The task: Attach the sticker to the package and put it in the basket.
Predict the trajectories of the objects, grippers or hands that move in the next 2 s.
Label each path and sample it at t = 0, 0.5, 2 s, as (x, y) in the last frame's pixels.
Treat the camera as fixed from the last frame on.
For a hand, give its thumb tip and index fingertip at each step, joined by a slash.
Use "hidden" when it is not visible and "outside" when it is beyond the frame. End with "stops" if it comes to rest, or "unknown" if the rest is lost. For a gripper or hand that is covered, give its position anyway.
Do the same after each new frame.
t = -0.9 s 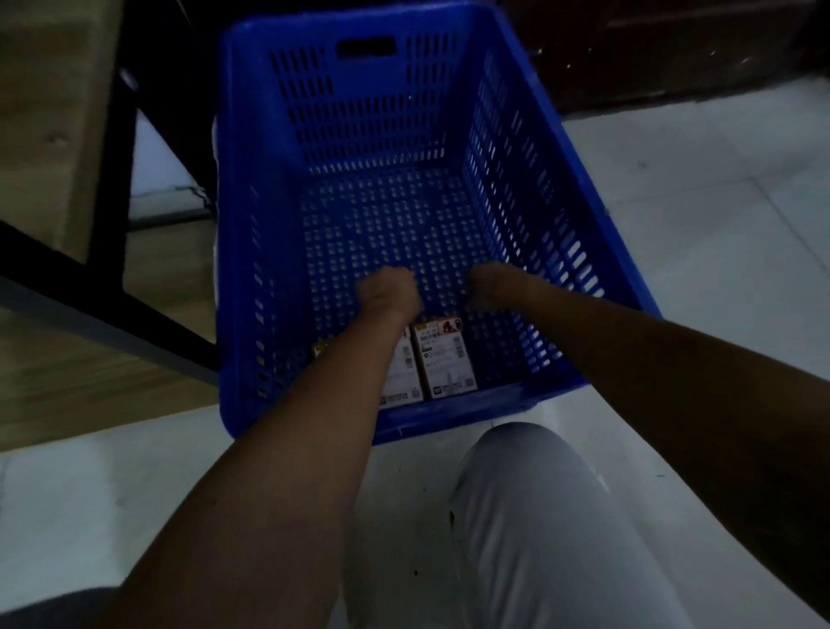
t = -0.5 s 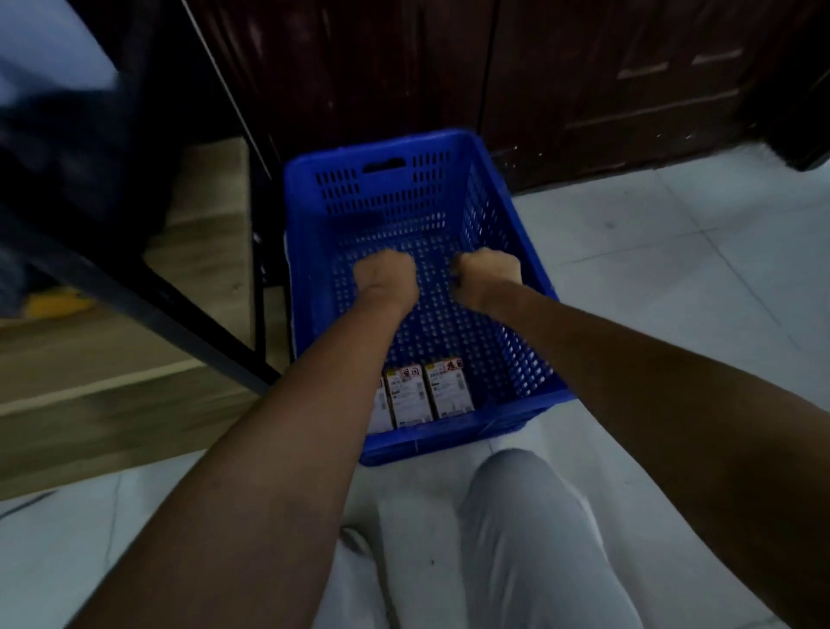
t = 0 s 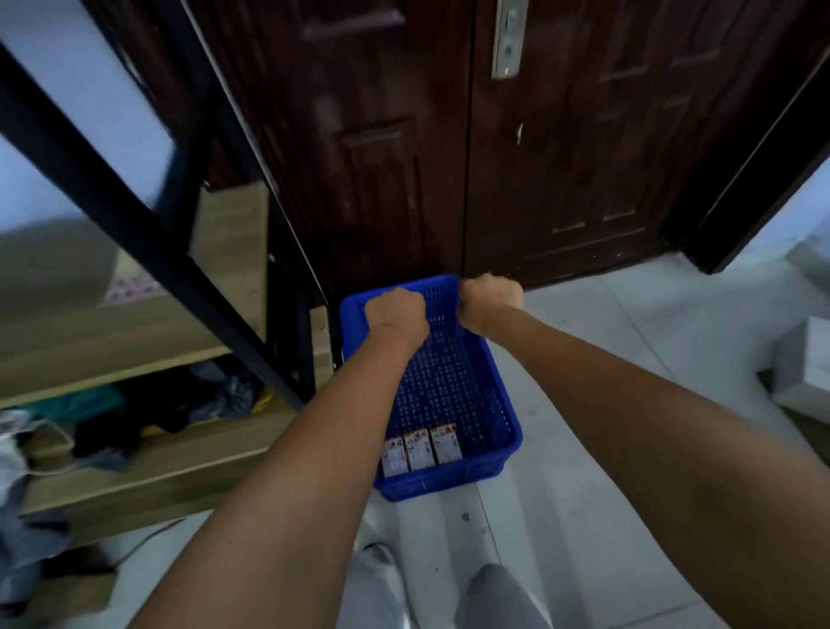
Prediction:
left hand: (409, 314)/(405, 320) (309, 288)/(304, 314) outside
right hand: (464, 301)/(466, 294) (426, 252)/(424, 258) outside

